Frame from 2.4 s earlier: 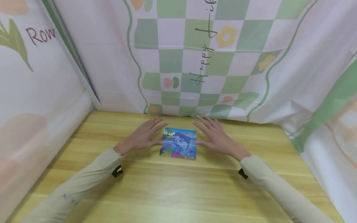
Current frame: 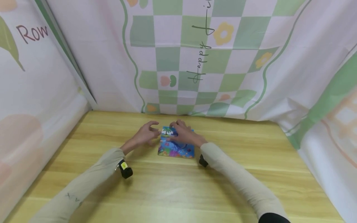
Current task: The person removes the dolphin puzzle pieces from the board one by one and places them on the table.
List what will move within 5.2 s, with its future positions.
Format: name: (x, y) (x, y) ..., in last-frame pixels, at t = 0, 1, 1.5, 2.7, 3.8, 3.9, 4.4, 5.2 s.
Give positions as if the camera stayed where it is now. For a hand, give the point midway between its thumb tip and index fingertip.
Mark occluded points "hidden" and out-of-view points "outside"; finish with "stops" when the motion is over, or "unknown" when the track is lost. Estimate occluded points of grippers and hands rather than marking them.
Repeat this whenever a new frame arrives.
palm tree puzzle piece: (167, 131) (167, 130) (167, 130) (167, 130) (184, 130) (188, 130) (204, 130) (201, 131)
left hand: (167, 128) (170, 133) (169, 135) stops
right hand: (175, 133) (175, 131) (175, 132) (173, 130) (190, 127) (195, 127) (211, 128) (209, 130)

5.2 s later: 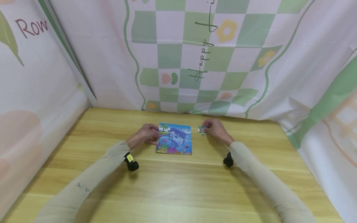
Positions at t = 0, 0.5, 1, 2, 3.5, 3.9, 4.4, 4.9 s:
purple dolphin head puzzle piece: (175, 128) (175, 128) (175, 128) (175, 128) (173, 130) (177, 130) (196, 127) (214, 126)
right hand: (209, 128) (210, 125) (199, 127) (181, 133) (183, 128) (190, 129) (207, 123) (225, 123)

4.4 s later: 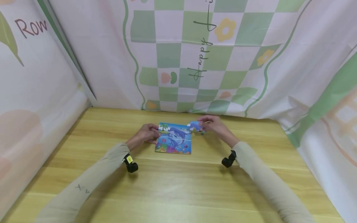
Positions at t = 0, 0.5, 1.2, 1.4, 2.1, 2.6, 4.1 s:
purple dolphin head puzzle piece: (196, 126) (213, 125) (219, 129) stops
right hand: (207, 123) (225, 122) (229, 126) (228, 127) (224, 129) (220, 123) (190, 131)

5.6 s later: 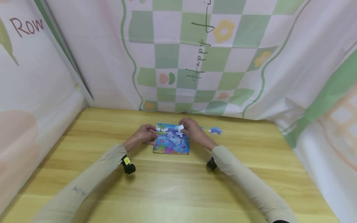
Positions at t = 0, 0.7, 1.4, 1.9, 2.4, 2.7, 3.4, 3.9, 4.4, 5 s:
blue sky corner puzzle piece: (180, 129) (182, 130) (208, 127) (226, 128) (228, 130) stops
right hand: (188, 128) (191, 126) (217, 125) (236, 125) (239, 129) (238, 129) (239, 128) (234, 126) (219, 124) (200, 123)

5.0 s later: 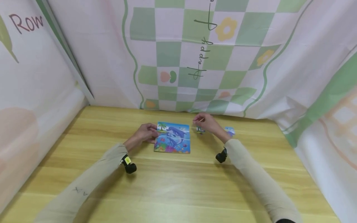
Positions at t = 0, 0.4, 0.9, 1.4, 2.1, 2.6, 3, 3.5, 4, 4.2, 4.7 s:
blue water edge puzzle piece: (162, 136) (162, 136) (162, 136) (162, 136) (161, 136) (161, 136) (162, 136) (168, 136) (181, 138) (190, 137) (202, 139)
right hand: (201, 122) (186, 127) (175, 130) (167, 137) (168, 136) (170, 135) (171, 132) (177, 132) (190, 136) (198, 134) (212, 136)

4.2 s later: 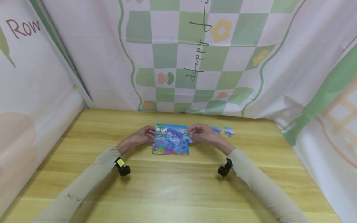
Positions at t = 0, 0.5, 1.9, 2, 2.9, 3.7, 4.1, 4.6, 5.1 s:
blue water edge puzzle piece: (188, 138) (201, 140) stops
right hand: (196, 135) (210, 136) (212, 135) (211, 135) (193, 134) (176, 137) (176, 137) (176, 136) (178, 133)

